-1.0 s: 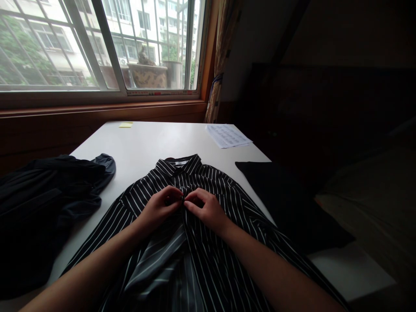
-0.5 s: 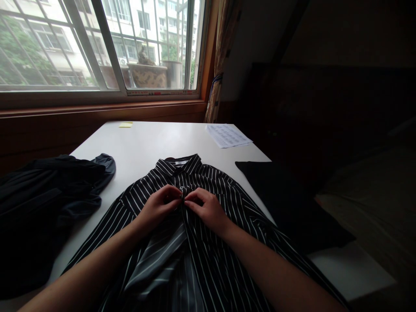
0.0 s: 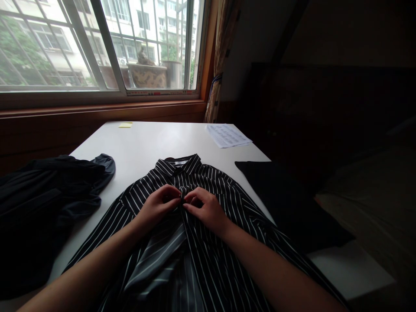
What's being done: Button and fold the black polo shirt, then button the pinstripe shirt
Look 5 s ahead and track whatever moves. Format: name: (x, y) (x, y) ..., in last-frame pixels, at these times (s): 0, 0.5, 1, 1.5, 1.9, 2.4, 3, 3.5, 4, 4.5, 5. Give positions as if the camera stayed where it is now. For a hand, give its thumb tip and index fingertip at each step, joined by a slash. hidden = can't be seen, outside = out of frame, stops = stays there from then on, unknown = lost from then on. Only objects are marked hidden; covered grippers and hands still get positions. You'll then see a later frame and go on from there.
left hand: (181, 200)/(181, 195) (182, 200)/(181, 196) (182, 202)/(183, 201) (183, 203)/(185, 201) (183, 203)/(185, 201) (182, 202)/(185, 201) (183, 202)/(185, 201) (183, 202)/(185, 200) (182, 202)/(181, 193) (181, 202)/(181, 193) (171, 196)/(173, 184)

